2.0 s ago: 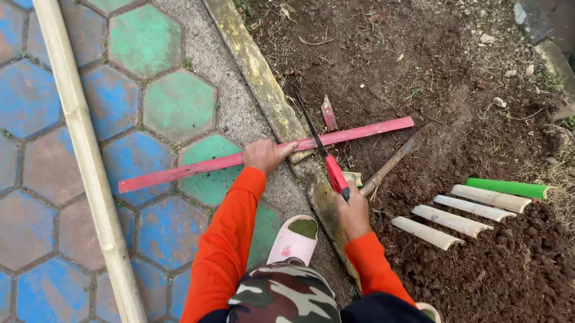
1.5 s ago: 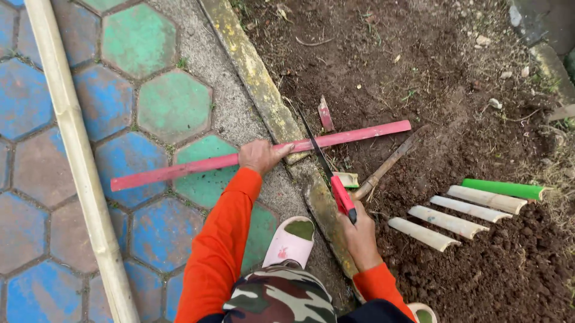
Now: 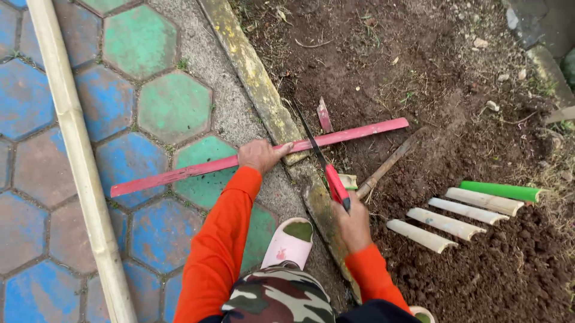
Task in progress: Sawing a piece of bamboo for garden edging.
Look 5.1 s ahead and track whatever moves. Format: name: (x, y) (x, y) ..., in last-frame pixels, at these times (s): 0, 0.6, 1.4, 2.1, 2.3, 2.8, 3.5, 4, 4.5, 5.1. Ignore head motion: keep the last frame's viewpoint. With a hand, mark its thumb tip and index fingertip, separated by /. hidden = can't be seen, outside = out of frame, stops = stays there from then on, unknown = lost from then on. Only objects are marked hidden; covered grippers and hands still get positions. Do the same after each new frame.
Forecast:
red-handled hand saw: (326, 165) (322, 150) (312, 156) (328, 168) (328, 166) (330, 169) (328, 172) (329, 175) (319, 157) (323, 164)
right hand: (334, 202)/(339, 194) (329, 189)/(336, 185) (323, 193)/(331, 189) (337, 204)/(343, 199) (339, 205)/(342, 202) (339, 207)/(348, 192) (335, 206)/(341, 204) (338, 213)/(341, 198) (328, 195)/(334, 193) (329, 201)/(336, 199)

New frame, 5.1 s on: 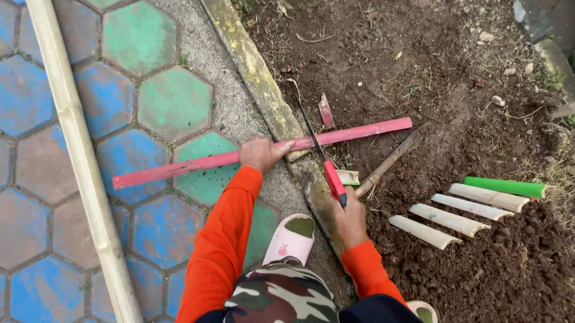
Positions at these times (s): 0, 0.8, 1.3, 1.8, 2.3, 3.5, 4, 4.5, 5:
red-handled hand saw: (324, 160) (326, 165) (327, 167) (319, 149) (316, 136) (329, 168) (319, 147) (327, 163) (323, 155)
right hand: (330, 197)/(337, 195) (330, 199)/(336, 197) (334, 203)/(345, 186) (331, 189)/(335, 186) (322, 174)/(331, 173) (338, 206)/(342, 200) (328, 187)/(334, 182) (340, 204)/(344, 196) (329, 194)/(336, 189)

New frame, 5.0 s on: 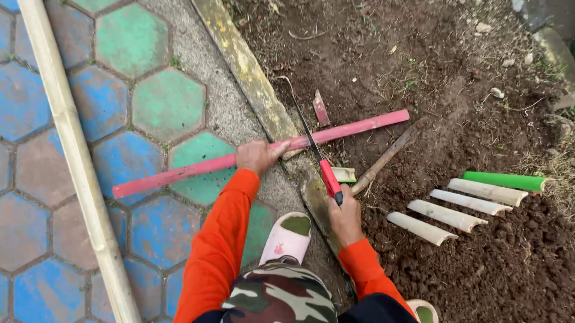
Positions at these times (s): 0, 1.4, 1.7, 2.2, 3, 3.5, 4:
red-handled hand saw: (322, 159) (309, 140) (320, 159) (313, 146) (313, 144) (313, 158) (319, 175)
right hand: (328, 197)/(335, 192) (317, 177)/(327, 176) (325, 195)/(332, 191) (322, 182)/(328, 179) (318, 181)/(327, 178) (318, 195)/(324, 191) (320, 204)/(326, 195)

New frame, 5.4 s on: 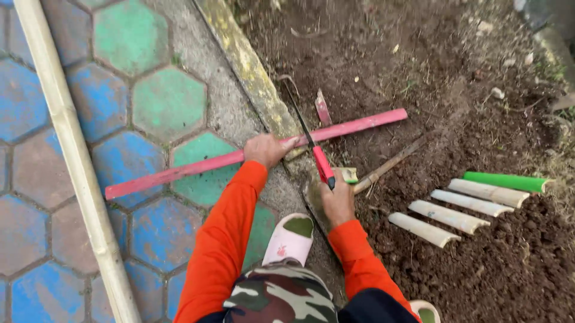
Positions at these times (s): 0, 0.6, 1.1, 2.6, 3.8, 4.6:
red-handled hand saw: (314, 145) (320, 143) (319, 157) (321, 162) (311, 138) (313, 144)
right hand: (324, 184)/(331, 178) (324, 180)/(331, 177) (324, 197)/(331, 193) (328, 195)/(338, 189) (318, 177)/(326, 174) (317, 183)/(327, 180)

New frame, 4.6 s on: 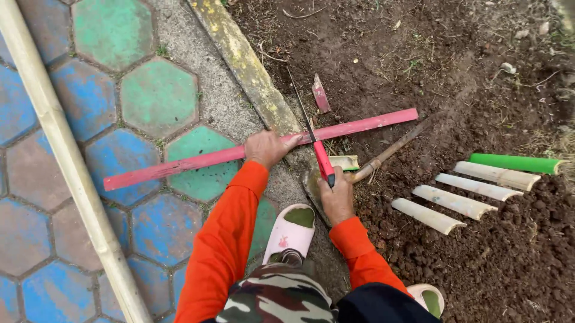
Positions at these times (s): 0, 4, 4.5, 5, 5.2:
long pink bamboo strip: (261, 148) (280, 142) stops
red-handled hand saw: (315, 140) (327, 131) (322, 129) stops
right hand: (321, 180)/(330, 177) (330, 172)/(341, 169) (327, 171)/(337, 168) (326, 175)/(336, 170) (323, 170)/(334, 166)

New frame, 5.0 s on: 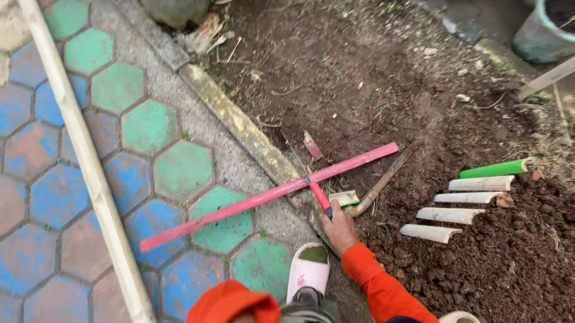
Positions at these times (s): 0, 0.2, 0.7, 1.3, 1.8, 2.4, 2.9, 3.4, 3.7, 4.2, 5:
long pink bamboo strip: (272, 194) (272, 194) (270, 192) (263, 193) (261, 192) (260, 193) (261, 191) stops
red-handled hand saw: (310, 180) (308, 178) (309, 177) (310, 185) (315, 191) (323, 204) (325, 203) (303, 175) (317, 192) (301, 172) (306, 175)
right hand: (322, 215)/(330, 209) (319, 211)/(328, 206) (318, 209)/(326, 205) (321, 215)/(328, 206) (328, 224)/(335, 219) (340, 239)/(346, 234) (343, 237)/(349, 234) (320, 208)/(328, 202) (329, 223)/(339, 208) (319, 207)/(325, 205) (320, 208)/(326, 203)

